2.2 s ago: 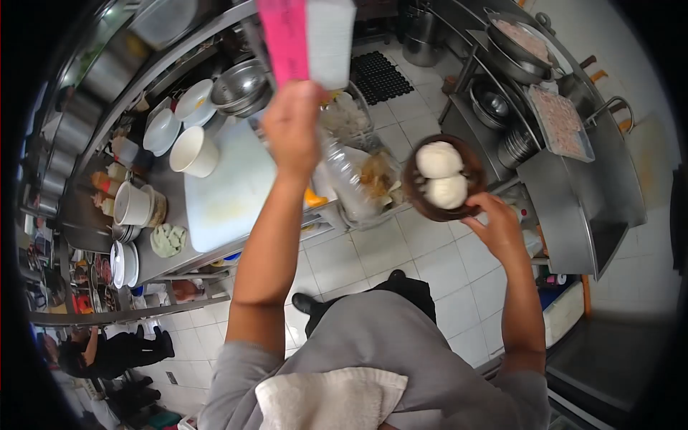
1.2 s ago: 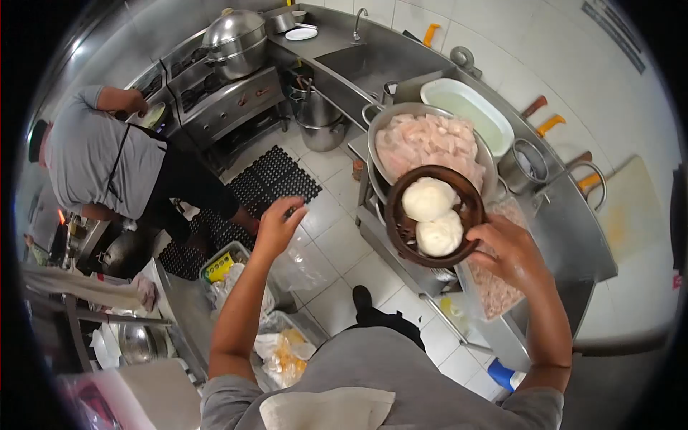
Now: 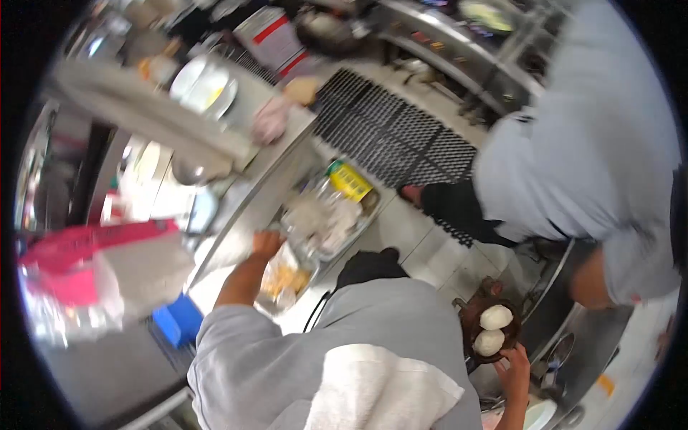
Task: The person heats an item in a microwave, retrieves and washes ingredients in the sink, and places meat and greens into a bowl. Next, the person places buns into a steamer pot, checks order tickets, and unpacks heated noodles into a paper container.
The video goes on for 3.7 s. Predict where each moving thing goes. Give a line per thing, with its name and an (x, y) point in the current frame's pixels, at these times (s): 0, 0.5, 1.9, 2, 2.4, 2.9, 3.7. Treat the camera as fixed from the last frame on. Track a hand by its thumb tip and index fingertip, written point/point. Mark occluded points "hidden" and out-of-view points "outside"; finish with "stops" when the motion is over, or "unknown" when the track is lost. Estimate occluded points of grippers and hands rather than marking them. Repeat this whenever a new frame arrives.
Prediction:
bamboo steamer basket with two buns: (491, 329) (491, 305) (476, 240) (488, 239) (535, 236) (559, 238) (623, 214)
left hand: (286, 238)/(276, 236) (286, 278)/(277, 262) (468, 235)/(495, 230) (480, 234)/(507, 231) (537, 229)/(555, 227) (571, 232)/(580, 225) (648, 102)/(651, 102)
right hand: (494, 366)/(503, 354) (497, 338)/(502, 324) (488, 269)/(495, 259) (498, 267)/(505, 258) (540, 259)/(546, 252) (560, 261)/(565, 252) (629, 229)/(634, 225)

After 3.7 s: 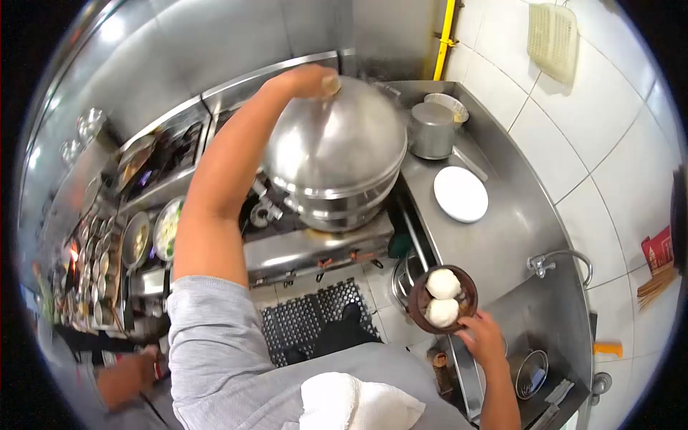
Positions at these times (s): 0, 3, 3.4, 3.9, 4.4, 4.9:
bamboo steamer basket with two buns: (443, 299) hidden (323, 151) hidden hidden hidden
domed steel steamer lid: (335, 134) hidden (295, 87) (330, 124) (337, 133) (341, 133)

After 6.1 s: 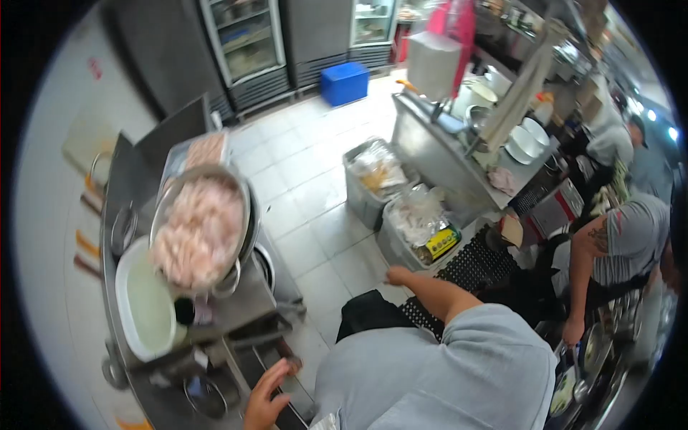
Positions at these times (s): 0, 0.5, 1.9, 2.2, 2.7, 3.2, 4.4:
small steel bowl: hidden hidden (508, 111) (508, 111) (519, 132) (524, 74) (511, 87)
left hand: (291, 392)/(287, 371) (263, 92)/(274, 87) (370, 57)/(374, 57) (371, 68)/(370, 69) (369, 76)/(367, 79) (442, 66)/(441, 68) (450, 86)/(449, 89)
right hand: (383, 282)/(390, 278) (413, 251)/(413, 251) (432, 54)/(439, 58) (493, 89)/(502, 96) (510, 120)/(511, 125) (510, 60)/(514, 65) (470, 35)/(475, 38)

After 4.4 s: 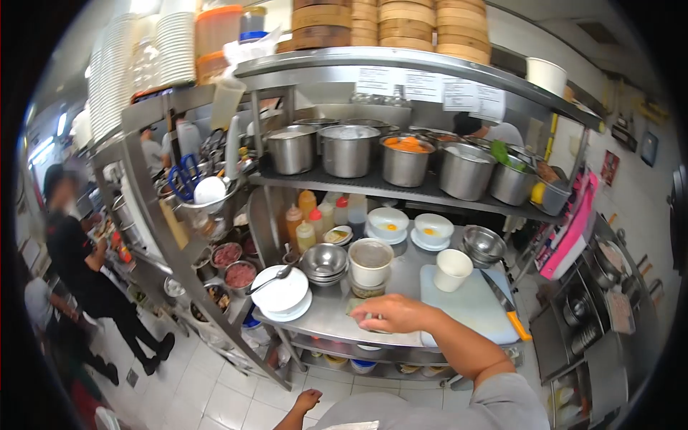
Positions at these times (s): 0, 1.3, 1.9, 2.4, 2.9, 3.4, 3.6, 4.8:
white order ticket: (459, 95) (459, 95) (459, 95) (459, 95) (459, 95) (459, 95) (459, 95) (476, 112)
long white order ticket: (489, 103) (489, 103) (489, 103) (489, 103) (489, 103) (489, 103) (489, 104) (515, 123)
left hand: (320, 390)/(320, 391) (316, 398)/(317, 400) (332, 366)/(331, 365) (378, 265)/(382, 245) (387, 121)/(392, 91) (417, 109)/(424, 79) (418, 102)/(430, 81) (474, 117)/(478, 100)
right hand: (364, 325)/(354, 313) (386, 305)/(377, 294) (416, 289)/(407, 278) (502, 225)/(493, 212) (515, 140)/(508, 133) (507, 106)/(498, 99) (498, 103)/(491, 96) (526, 128)/(521, 120)

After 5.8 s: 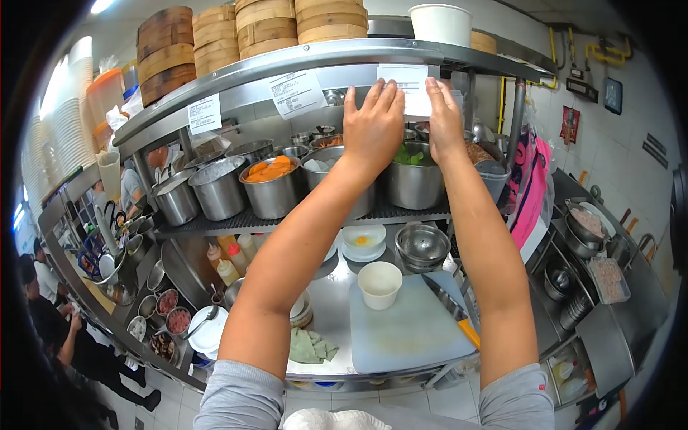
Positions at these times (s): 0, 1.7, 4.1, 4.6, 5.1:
left hand: (394, 109)/(398, 90) outside unknown
right hand: (434, 78)/(418, 79) (66, 330)/(57, 323) unknown

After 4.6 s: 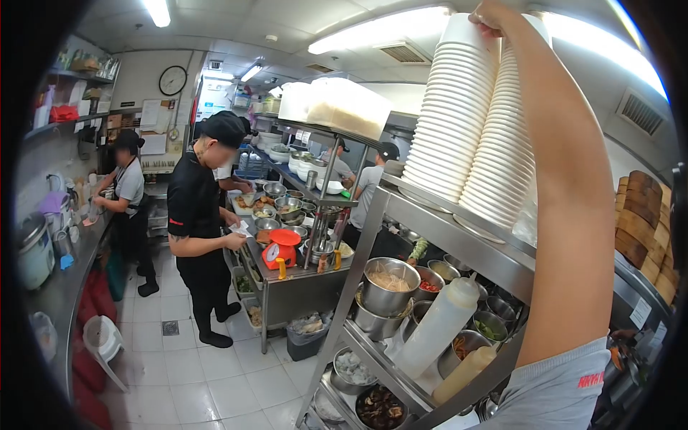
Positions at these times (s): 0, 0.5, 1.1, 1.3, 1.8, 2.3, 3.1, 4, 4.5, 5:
white paper container: hidden hidden (84, 364) (69, 361) hidden hidden hidden hidden hidden (40, 273)

